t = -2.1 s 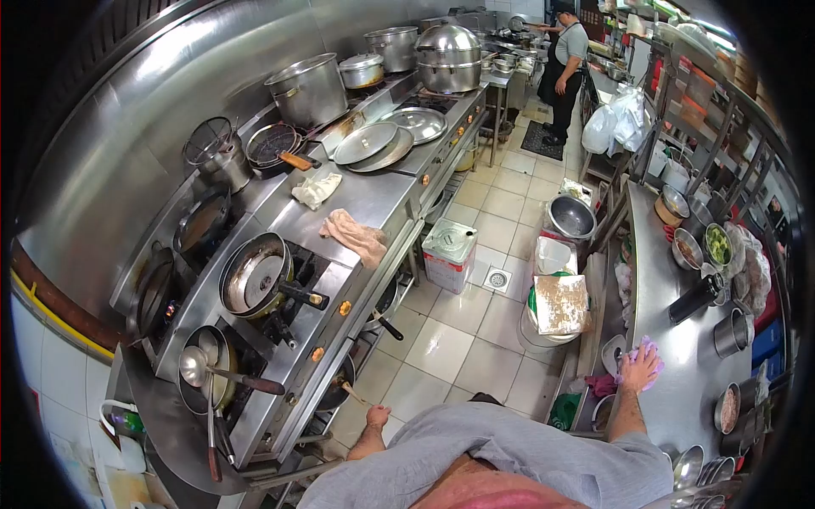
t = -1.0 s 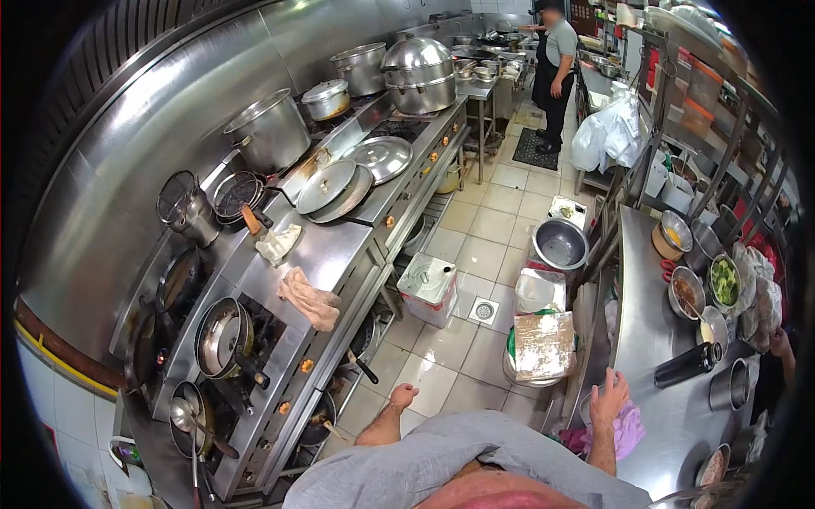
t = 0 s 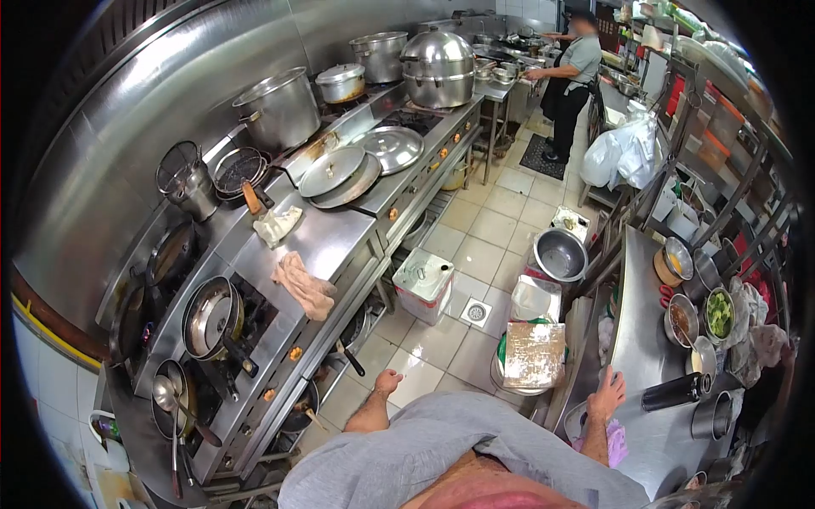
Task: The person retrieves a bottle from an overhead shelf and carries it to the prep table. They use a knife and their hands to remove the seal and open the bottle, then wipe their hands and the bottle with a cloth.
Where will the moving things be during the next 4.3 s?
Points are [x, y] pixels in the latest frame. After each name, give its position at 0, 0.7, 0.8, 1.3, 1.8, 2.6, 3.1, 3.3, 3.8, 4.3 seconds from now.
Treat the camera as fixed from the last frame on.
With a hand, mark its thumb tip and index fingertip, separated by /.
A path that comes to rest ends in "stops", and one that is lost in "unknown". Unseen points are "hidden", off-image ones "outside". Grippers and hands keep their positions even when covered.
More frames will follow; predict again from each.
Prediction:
left hand: [403, 376]/[395, 373] [385, 382]/[384, 386] [387, 374]/[387, 378] [404, 317]/[402, 321] [401, 331]/[397, 333] [409, 275]/[407, 279] [428, 257]/[428, 259] [432, 260]/[435, 263] [438, 290]/[441, 290] [442, 319]/[443, 323]
right hand: [598, 398]/[613, 367] [600, 392]/[615, 361] [599, 384]/[614, 355] [532, 344]/[537, 335] [533, 309]/[537, 302] [523, 276]/[529, 272] [522, 277]/[529, 274] [526, 285]/[533, 281] [532, 309]/[537, 305] [540, 340]/[543, 335]

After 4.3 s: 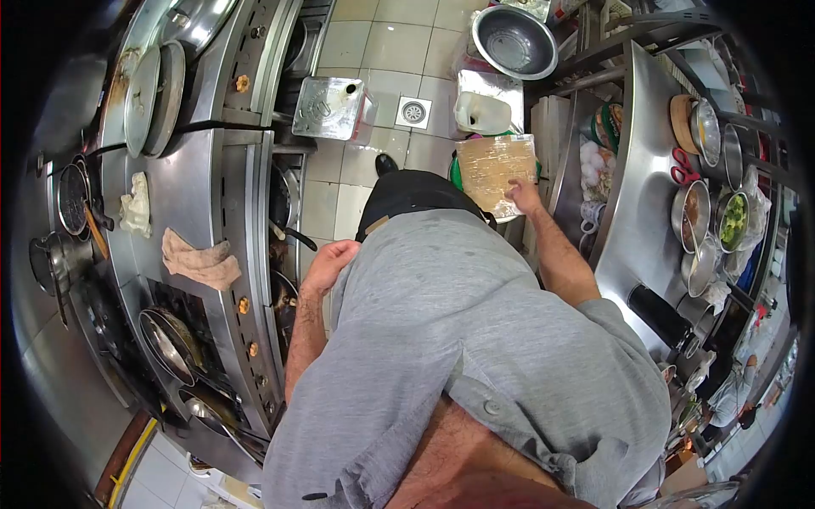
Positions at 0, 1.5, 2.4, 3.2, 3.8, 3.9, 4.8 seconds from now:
black metal thermos bottle: [662, 318] [662, 318] [669, 317] [664, 318] [659, 311] [660, 311] [671, 390]
left hand: [359, 249]/[362, 251] [364, 262]/[362, 267] [402, 273]/[395, 270] [413, 270]/[403, 267] [409, 273]/[400, 270] [412, 273]/[403, 271] [416, 265]/[406, 262]
right hand: [505, 194]/[509, 181] [587, 336]/[613, 345] [651, 307]/[668, 319] [641, 313]/[661, 321] [637, 311]/[659, 320] [637, 311]/[660, 320] [656, 377]/[690, 389]

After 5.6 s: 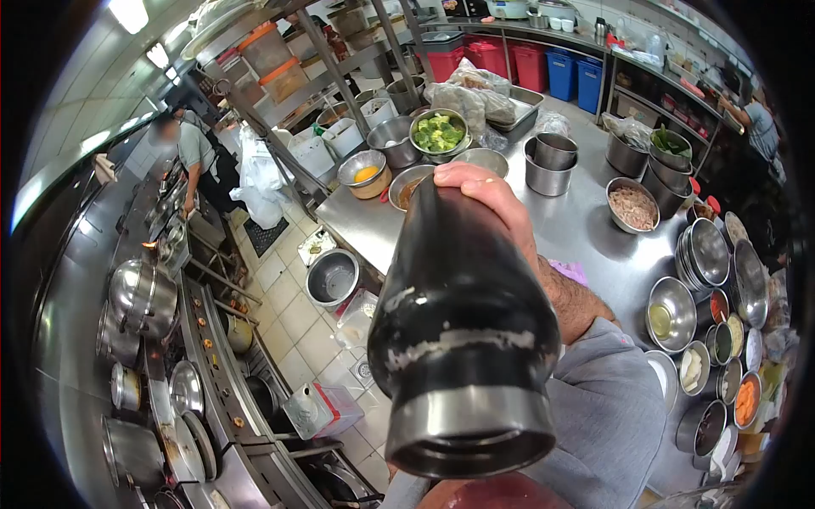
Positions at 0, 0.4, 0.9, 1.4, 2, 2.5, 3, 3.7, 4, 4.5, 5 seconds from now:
purple cloth: [569, 271] [569, 271] [569, 271] [569, 271] [569, 271] [569, 271] [569, 271] [569, 271] [569, 271] [569, 271] [526, 252]
black metal thermos bottle: [461, 318] [465, 328] [472, 328] [465, 314] [442, 303] [436, 299] [449, 296] [421, 251] [414, 220] stops
left hand: [406, 447]/[407, 451] [409, 455]/[411, 460] [411, 456]/[414, 460] [407, 454]/[408, 456] [406, 450]/[405, 453] [403, 450]/[404, 452] [405, 450]/[406, 453] [406, 454]/[408, 458] [406, 456]/[409, 460] [401, 441]/[404, 448] [390, 401]/[388, 406]
right hand: [430, 257]/[459, 183] [409, 246]/[432, 180] [398, 240]/[424, 176] [377, 229]/[400, 154] [356, 223]/[362, 147] [350, 223]/[358, 152] [389, 281]/[389, 210] [420, 282]/[434, 243] [410, 253]/[427, 220] [491, 288]/[506, 259] [506, 284]/[517, 263]

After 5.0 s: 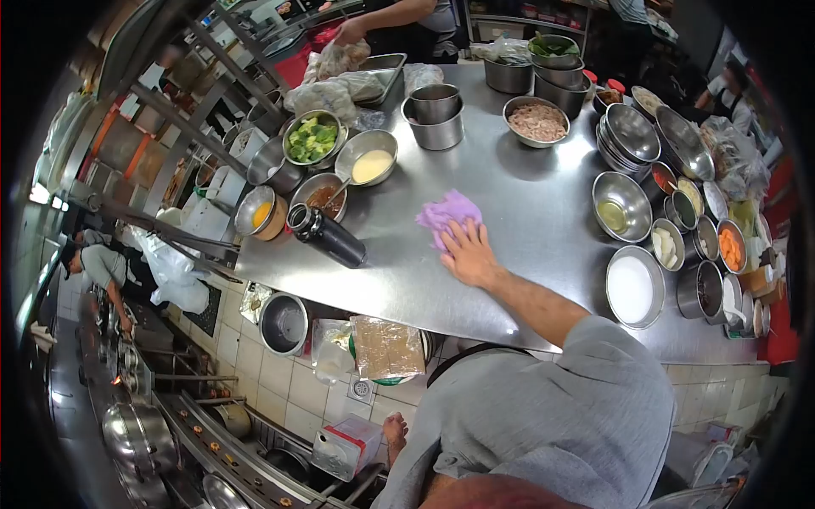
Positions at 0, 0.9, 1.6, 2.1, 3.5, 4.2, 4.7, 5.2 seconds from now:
purple cloth: [450, 215] [417, 281] [659, 363] [702, 349] [691, 341] stops
squeeze bottle of brown sauce: hidden [765, 281] [765, 281] [765, 281] [766, 280] [790, 306] [728, 422] [683, 434]
left hand: [399, 412]/[399, 418] [402, 411]/[400, 415] [435, 444]/[433, 447] [500, 412]/[498, 413] [542, 491]/[536, 491] [600, 443]/[595, 443] [708, 404]/[708, 400] [713, 365]/[720, 357]
right hand: [445, 256]/[446, 230] [428, 307]/[416, 296] [652, 390]/[656, 375] [694, 377]/[699, 365] [774, 285]/[785, 276] unknown

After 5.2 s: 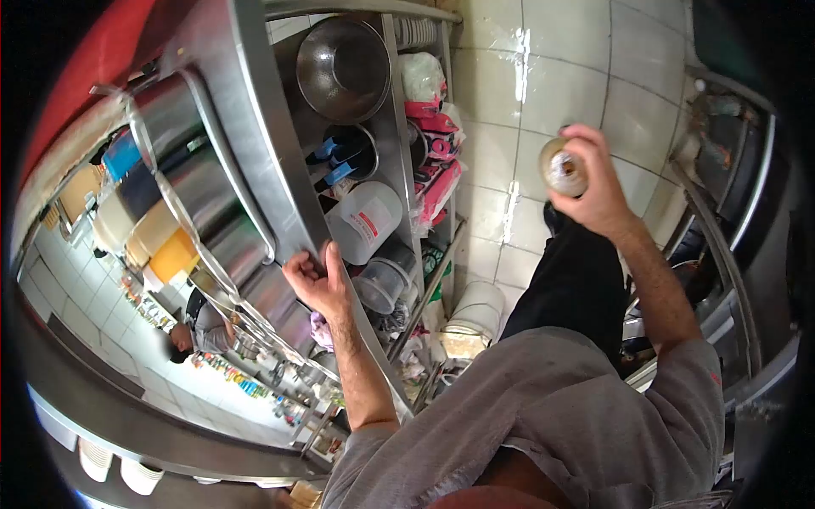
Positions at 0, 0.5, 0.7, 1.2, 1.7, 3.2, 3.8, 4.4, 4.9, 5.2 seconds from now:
squeeze bottle of brown sauce: [564, 168] [555, 113] [540, 118] [533, 127] [478, 267] [355, 437] [385, 477] hidden hidden hidden
left hand: [333, 245]/[309, 255] [332, 242]/[312, 266] [334, 244]/[311, 266] [327, 245]/[312, 271] [334, 278]/[330, 286] [553, 400]/[554, 401] [533, 412]/[536, 409] [527, 420]/[530, 418] [508, 431]/[510, 429] [486, 437]/[488, 436]
right hand: [556, 186]/[564, 146] [547, 127]/[558, 96] [534, 133]/[541, 102] [532, 144]/[532, 114] [488, 273]/[469, 253] [338, 423]/[320, 421] [411, 457]/[407, 458] [459, 456]/[457, 457] [459, 440]/[457, 438] [462, 442]/[460, 440]

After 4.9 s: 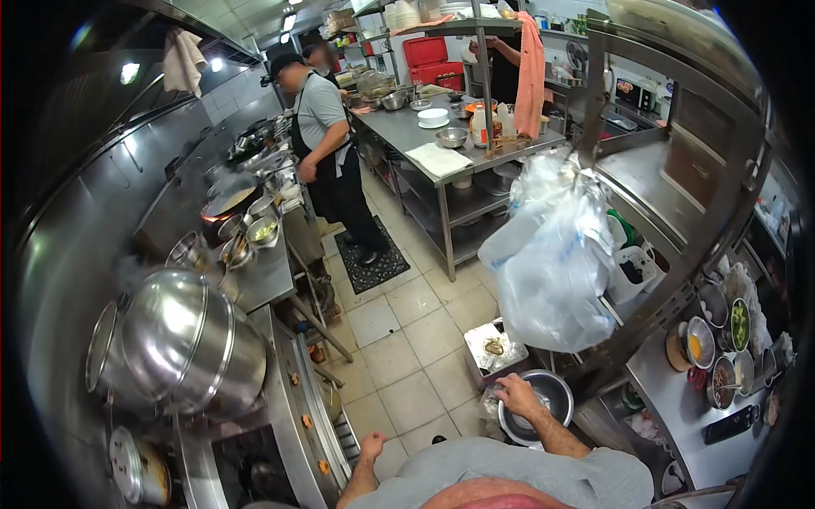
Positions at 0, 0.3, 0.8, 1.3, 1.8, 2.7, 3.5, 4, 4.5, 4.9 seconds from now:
left hand: [384, 437]/[382, 437] [381, 359]/[380, 360] [380, 286]/[378, 287] [418, 193]/[419, 193] [477, 163]/[478, 164] [534, 128]/[535, 128] [594, 118]/[593, 118] [603, 118]/[602, 118] [593, 111]/[590, 112] [563, 140]/[563, 142]
right hand: [496, 394]/[497, 383] [454, 357]/[455, 347] [423, 239]/[423, 232] [462, 220]/[468, 218] [508, 224]/[514, 228] [559, 215]/[562, 221] [610, 169]/[612, 172] [626, 163]/[628, 166] [624, 168]/[627, 171] [587, 100]/[586, 100]

